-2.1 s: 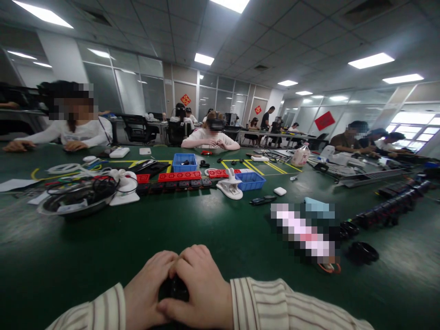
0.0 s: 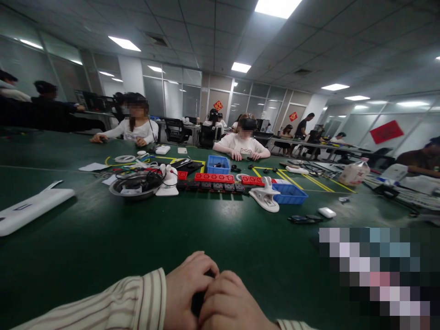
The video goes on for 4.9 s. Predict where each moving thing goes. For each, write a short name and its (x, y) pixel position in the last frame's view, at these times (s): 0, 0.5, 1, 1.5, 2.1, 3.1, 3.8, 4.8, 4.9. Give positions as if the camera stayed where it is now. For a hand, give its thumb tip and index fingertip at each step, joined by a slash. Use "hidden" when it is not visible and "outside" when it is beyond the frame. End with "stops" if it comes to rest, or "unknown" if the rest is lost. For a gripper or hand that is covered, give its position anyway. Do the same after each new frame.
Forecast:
black round plastic part: (199, 303) (216, 307) (197, 312) (214, 319) hidden (195, 313) (211, 329) outside (196, 317)
left hand: outside/(218, 307) outside/(223, 283) outside/(223, 304) outside/(221, 299) outside/(227, 295) outside/(224, 305) outside/(219, 311) outside/(218, 316) outside/(220, 315)
right hand: outside outside/(215, 284) outside outside/(207, 295) outside outside outside/(206, 322) outside outside

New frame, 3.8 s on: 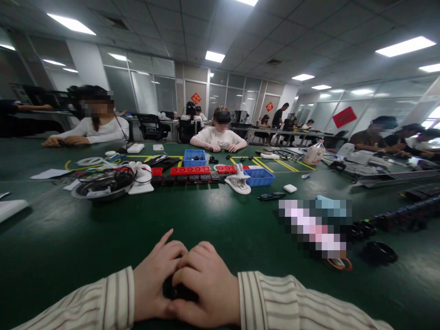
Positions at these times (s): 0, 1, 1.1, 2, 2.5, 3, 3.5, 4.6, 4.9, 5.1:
black round plastic part: (180, 291) (179, 294) (168, 286) (168, 291) (182, 282) (180, 286) (179, 287) (181, 286) (178, 292) (166, 291)
left hand: (184, 312)/(191, 278) (179, 308)/(191, 282) (180, 311)/(192, 281) (181, 318)/(192, 288) (189, 312)/(194, 260) (178, 316)/(193, 280) (186, 318)/(199, 261) (189, 325)/(196, 265) (182, 320)/(191, 278) (180, 327)/(191, 281)
right hand: (163, 313)/(175, 285) (170, 311)/(173, 293) (170, 319)/(171, 310) (167, 314)/(169, 305) (177, 297)/(175, 265) (168, 306)/(173, 285) (159, 326)/(167, 277) (159, 326)/(172, 275) (164, 307)/(166, 294) outside/(154, 324)

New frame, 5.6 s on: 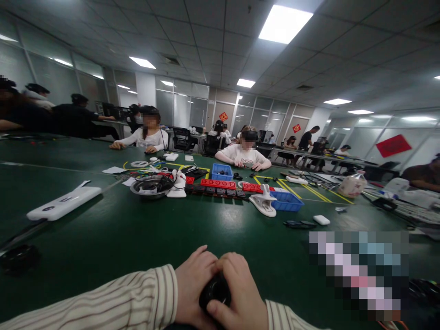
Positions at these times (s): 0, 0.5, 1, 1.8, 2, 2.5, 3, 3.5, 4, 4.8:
black round plastic part: (215, 293) (201, 291) (215, 293) (213, 289) (215, 290) (206, 290) (206, 295) (214, 291) (200, 302) (208, 299)
left hand: outside/(226, 275) (213, 325)/(222, 283) (220, 318)/(224, 281) (217, 328)/(221, 271) (213, 317)/(216, 278) (216, 318)/(220, 275) (216, 321)/(214, 291) (218, 324)/(220, 278) outside/(214, 292) (213, 326)/(222, 280)
right hand: (210, 309)/(213, 280) (202, 315)/(198, 305) (210, 316)/(209, 276) (224, 285)/(221, 260) (210, 302)/(216, 278) unknown

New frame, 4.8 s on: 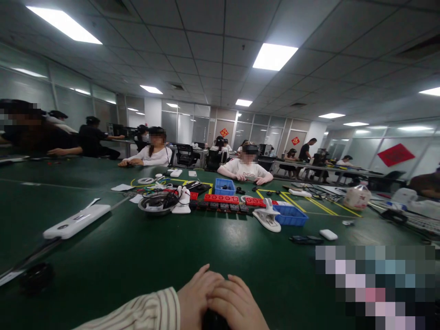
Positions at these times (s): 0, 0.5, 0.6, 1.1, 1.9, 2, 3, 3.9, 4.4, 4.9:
black round plastic part: (214, 321) (219, 309) (220, 316) (219, 316) (216, 323) (221, 319) (222, 317) (225, 311) (217, 316) (221, 315)
left hand: outside/(228, 302) (218, 329)/(212, 308) outside/(214, 314) outside/(222, 304) outside/(227, 304) outside/(228, 295) outside/(231, 289) (221, 303)/(216, 251) outside/(224, 307) outside/(224, 292)
right hand: (216, 324)/(207, 307) (223, 322)/(222, 299) outside/(219, 303) outside/(216, 287) outside/(207, 304) outside/(215, 291) outside/(217, 289) (246, 286)/(236, 265) outside/(215, 297) outside/(216, 291)

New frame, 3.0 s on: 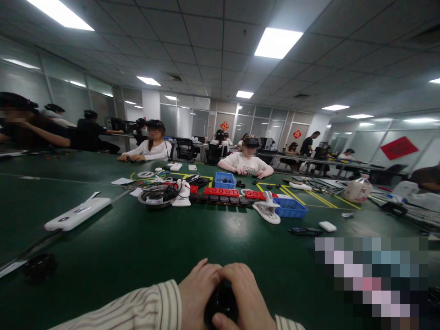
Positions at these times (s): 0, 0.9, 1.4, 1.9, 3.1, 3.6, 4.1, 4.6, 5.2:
left hand: outside/(231, 277) (221, 291)/(216, 242) (219, 326)/(224, 294) outside/(224, 280) outside/(225, 296) outside/(233, 291) outside/(226, 306) (227, 325)/(224, 290) outside/(230, 285)
right hand: (216, 324)/(217, 278) (246, 275)/(236, 255) (201, 322)/(216, 285) (224, 329)/(216, 280) (211, 310)/(220, 293) outside/(208, 297) (215, 319)/(214, 302) (224, 315)/(217, 282) outside/(217, 283)

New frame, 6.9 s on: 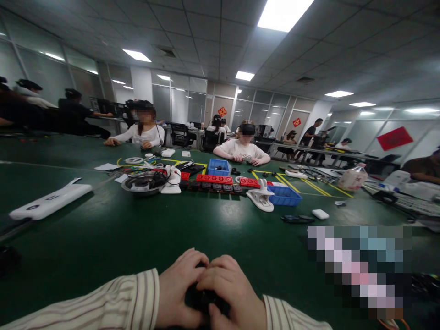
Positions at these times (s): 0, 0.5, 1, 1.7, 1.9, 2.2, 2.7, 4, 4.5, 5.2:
black round plastic part: (205, 300) (210, 290) (207, 302) (208, 300) (208, 299) (207, 292) (200, 299) (203, 304) (204, 295) (206, 302)
left hand: (200, 325)/(212, 288) (205, 312)/(215, 286) (207, 324)/(220, 270) (210, 309)/(218, 274) (215, 322)/(217, 277) (216, 322)/(210, 284) (207, 319)/(220, 270) (197, 310)/(217, 282) (206, 320)/(212, 279) outside/(216, 270)
right hand: (206, 308)/(195, 292) (198, 303)/(209, 275) (202, 320)/(196, 286) (193, 323)/(195, 312) (210, 307)/(199, 287) (202, 323)/(210, 278) (204, 298)/(194, 284) (200, 312)/(199, 293) (189, 315)/(205, 277) (205, 307)/(205, 276)

